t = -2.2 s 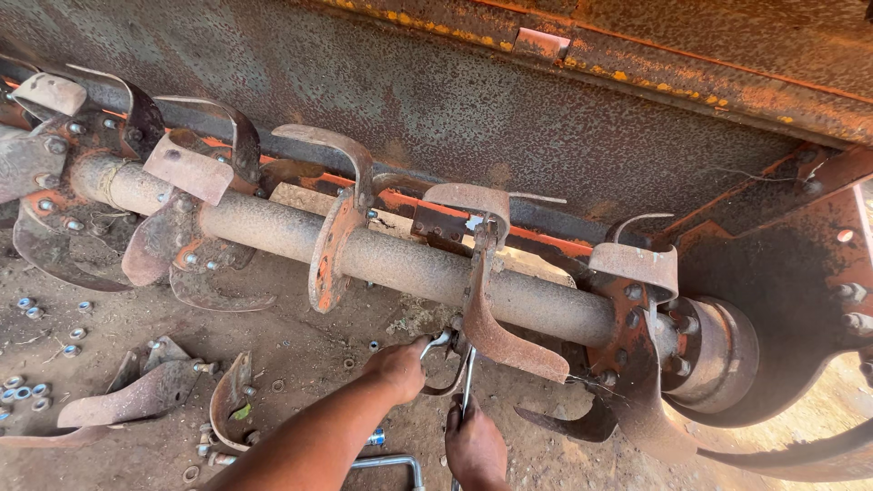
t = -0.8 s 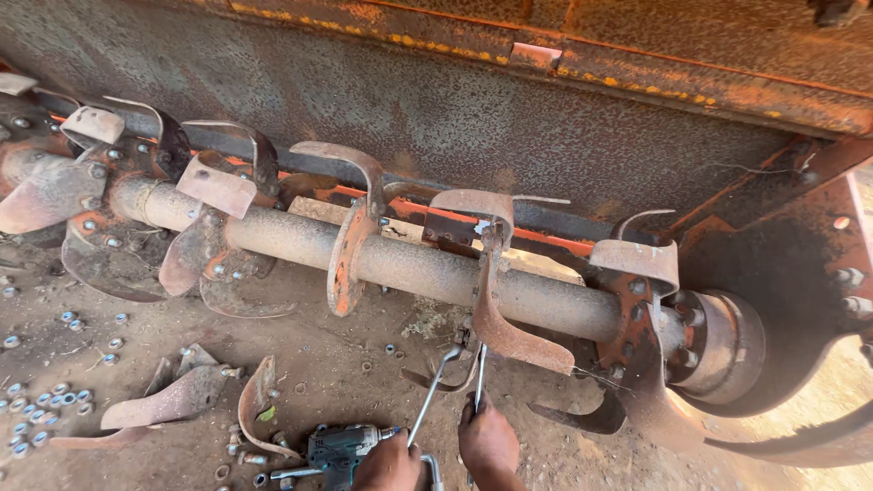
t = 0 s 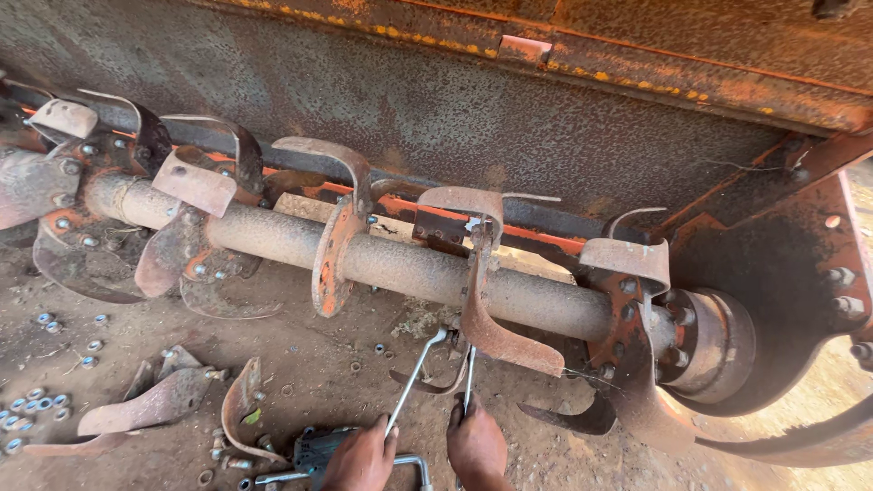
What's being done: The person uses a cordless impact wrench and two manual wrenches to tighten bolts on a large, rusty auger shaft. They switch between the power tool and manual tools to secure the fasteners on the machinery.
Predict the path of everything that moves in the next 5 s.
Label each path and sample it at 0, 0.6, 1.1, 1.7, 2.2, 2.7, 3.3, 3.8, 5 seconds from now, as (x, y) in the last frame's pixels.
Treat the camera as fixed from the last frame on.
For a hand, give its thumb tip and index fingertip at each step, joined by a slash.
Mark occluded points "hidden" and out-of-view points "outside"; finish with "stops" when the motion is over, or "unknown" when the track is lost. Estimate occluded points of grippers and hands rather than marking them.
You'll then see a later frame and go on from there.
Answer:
large offset ring wrench: (404, 398) (419, 405) (408, 348) (420, 368) (425, 372) (412, 353) (417, 349) (399, 404) (414, 425)
left hand: (393, 433)/(384, 427) (410, 445)/(400, 435) (429, 345)/(418, 377) (444, 347)/(442, 354) (455, 349)/(451, 356) (446, 341)/(442, 348) (445, 343)/(442, 348) (425, 371)/(419, 342) (439, 380)/(434, 350)

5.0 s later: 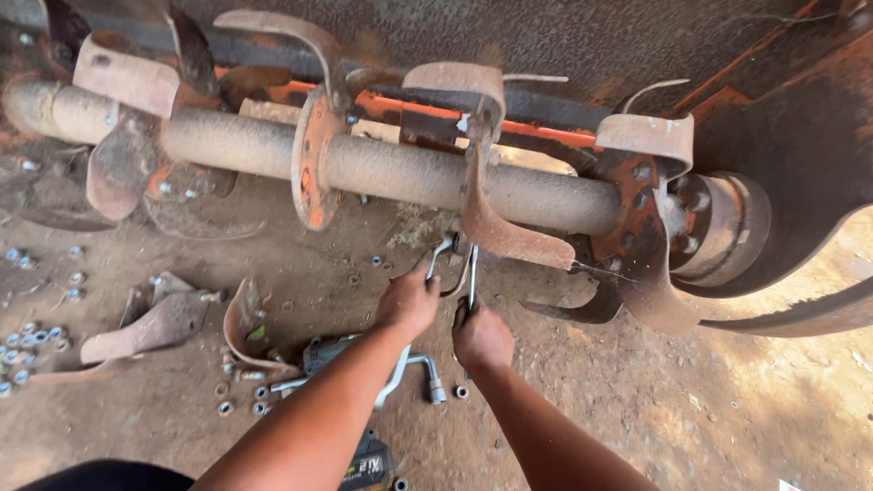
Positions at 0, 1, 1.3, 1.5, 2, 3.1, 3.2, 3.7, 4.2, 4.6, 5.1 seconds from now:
large offset ring wrench: (412, 327) (405, 309) (411, 303) (412, 293) (401, 309) (426, 305) (420, 301) (418, 277) (387, 298) (414, 312) (420, 302)
left hand: (434, 283)/(428, 254) (441, 261)/(441, 267) (433, 263)/(429, 278) (432, 251)/(428, 266) (429, 261)/(424, 252) (436, 322)/(412, 310) (438, 321)/(415, 314) (445, 257)/(442, 268) (421, 252)/(415, 253) (432, 279)/(423, 242) (432, 312)/(414, 318)

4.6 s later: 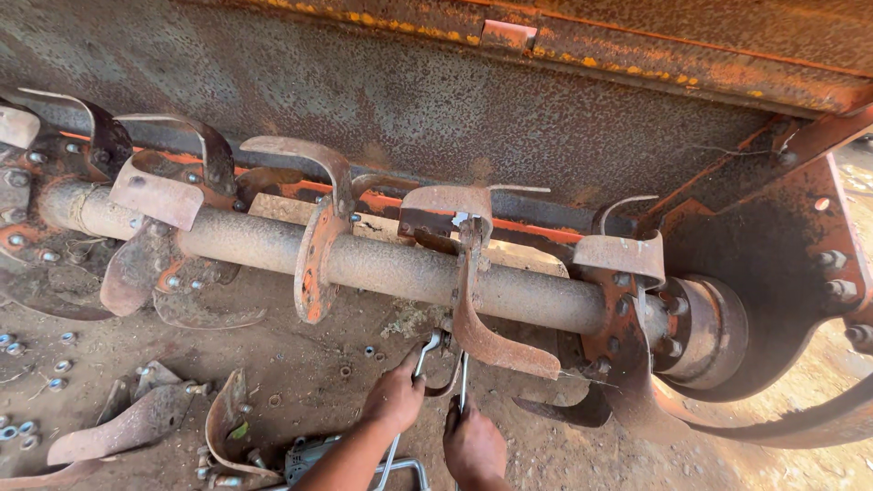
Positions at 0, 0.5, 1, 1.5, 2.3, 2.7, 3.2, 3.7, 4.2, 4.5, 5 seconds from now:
large offset ring wrench: (404, 416) (411, 403) (414, 405) (421, 367) (402, 377) (406, 366) (381, 384) (390, 423) (399, 416) (408, 411) (400, 420)
slim ring wrench: (462, 408) (456, 411) (461, 415) (462, 409) (455, 420) (464, 416) (471, 407) (454, 429) (463, 419) (461, 420) (455, 426)
left hand: (422, 381)/(415, 342) (422, 415)/(404, 420) (447, 436)/(408, 459) (446, 340)/(444, 350) (447, 338)/(444, 342) (436, 357)/(431, 364) (405, 362)/(399, 370) (421, 367)/(413, 357) (428, 363)/(422, 345) (431, 371)/(428, 340) (436, 354)/(434, 334)
right hand: (452, 408)/(460, 408) (450, 407)/(458, 409) (451, 413)/(457, 421) (452, 410)/(459, 420) (452, 419)/(459, 419) (457, 421)/(464, 435) (462, 400)/(485, 372) (440, 373)/(444, 375) (450, 355)/(458, 352) (447, 359)/(464, 347) (442, 351)/(459, 334)

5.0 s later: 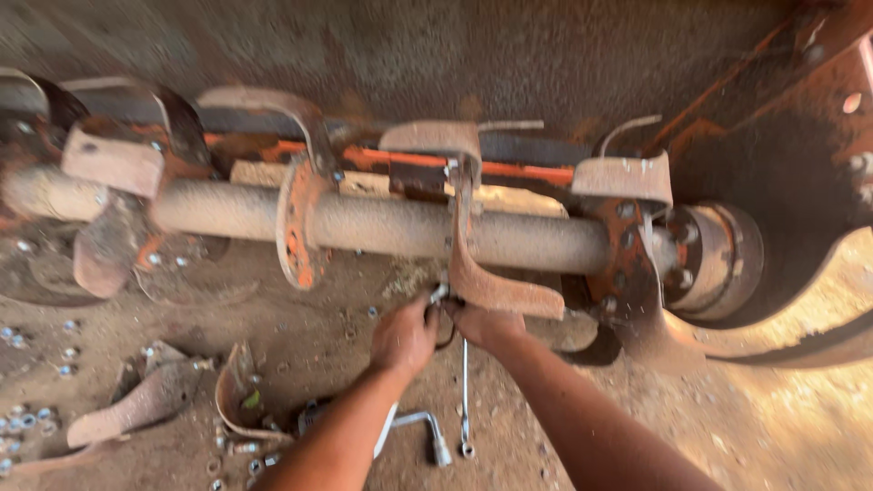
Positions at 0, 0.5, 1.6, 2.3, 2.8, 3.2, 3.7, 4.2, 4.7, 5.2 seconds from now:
large offset ring wrench: (406, 375) (407, 347) (404, 375) (413, 350) (400, 357) (412, 350) (415, 340) (408, 219) (407, 244) (398, 249)
slim ring wrench: (465, 376) (468, 375) (465, 376) (466, 368) (461, 373) (456, 360) (473, 356) (466, 363) (466, 372) (468, 361)
left hand: (438, 305)/(435, 285) (424, 309)/(426, 284) (431, 317)/(427, 302) (433, 397)/(394, 375) (421, 416)/(375, 389) (440, 408)/(399, 394) (428, 367)/(407, 361) (420, 174)/(412, 187) (436, 274)/(422, 278) (424, 270)/(420, 277)
right hand: (444, 303)/(461, 284) (449, 308)/(471, 295) (446, 304)/(467, 294) (445, 299)/(469, 298) (440, 299)/(462, 301) (437, 319)/(476, 293) (457, 372)/(465, 398) (455, 370)/(464, 397) (455, 376)/(465, 409) (454, 366)/(461, 399)

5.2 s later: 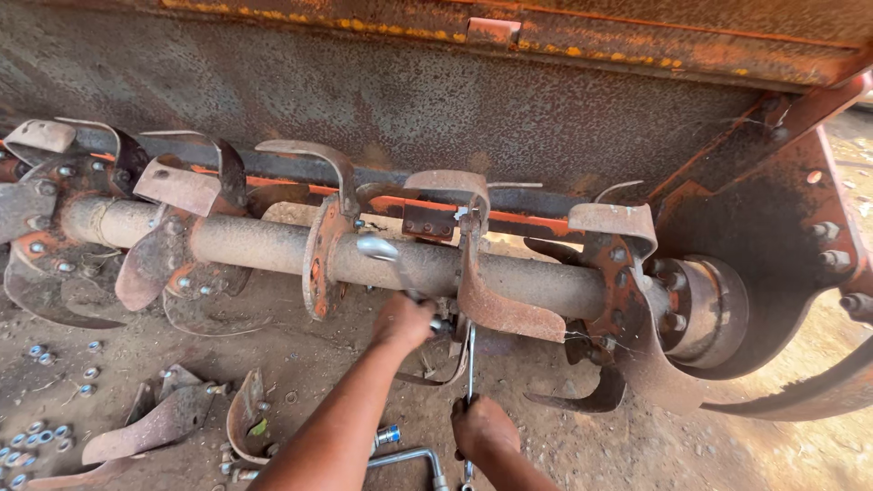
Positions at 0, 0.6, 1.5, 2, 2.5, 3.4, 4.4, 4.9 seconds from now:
large offset ring wrench: (406, 284) (398, 375) (405, 383) (417, 397) (414, 361) (419, 261) (420, 272) (421, 286)
slim ring wrench: (469, 394) (468, 392) (468, 388) (469, 389) (470, 390) (471, 391) (474, 401) (473, 420)
left hand: (431, 304)/(426, 311) (430, 339)/(432, 321) (431, 343)/(433, 324) (437, 358)/(434, 326) (443, 320)/(445, 309) (439, 300)/(432, 310) (441, 310)/(433, 321) (438, 332)/(416, 310)
right hand: (456, 399)/(462, 432) (456, 398)/(463, 430) (454, 400)/(457, 421) (455, 401)/(452, 417) (458, 395)/(466, 409) (458, 395)/(466, 410) (458, 406)/(472, 425) (462, 440)/(490, 409)

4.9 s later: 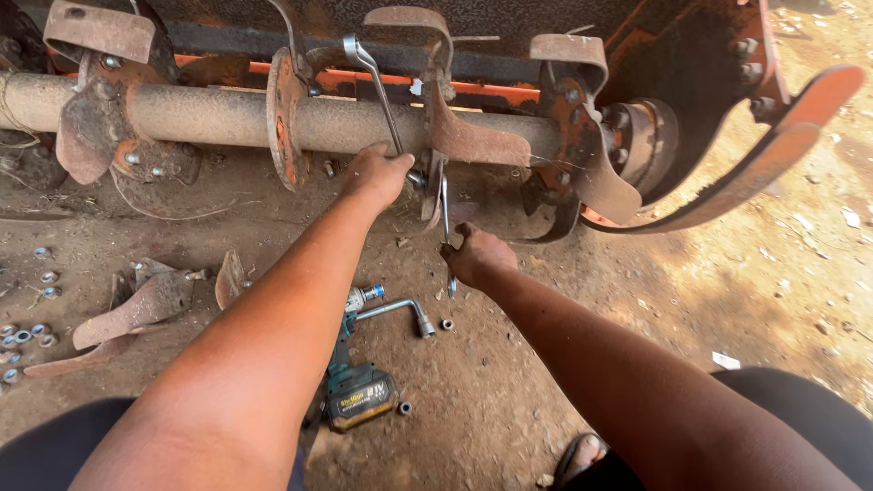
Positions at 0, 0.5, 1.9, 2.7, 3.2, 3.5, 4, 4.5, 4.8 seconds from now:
large offset ring wrench: (389, 116) (382, 125) (405, 104) (361, 156) (361, 178) (374, 192) (385, 214) (407, 217) (385, 157)
slim ring wrench: (447, 235) (441, 240) (451, 210) (450, 217) (449, 221) (447, 213) (444, 214) (446, 221) (446, 213)
left hand: (410, 157)/(387, 145) (407, 180)/(374, 163) (421, 148)/(408, 152) (391, 180)/(397, 176) (394, 163)/(397, 158) (400, 168)/(405, 159) (407, 165)/(406, 154) (419, 181)/(420, 167) (414, 151)/(407, 151)
right hand: (440, 249)/(461, 228) (448, 257)/(467, 234) (438, 218)/(436, 228) (442, 223)/(444, 215) (444, 222)/(445, 215) (441, 212)/(448, 199) (434, 211)/(436, 201) (440, 219)/(447, 209) (436, 221)/(444, 216)

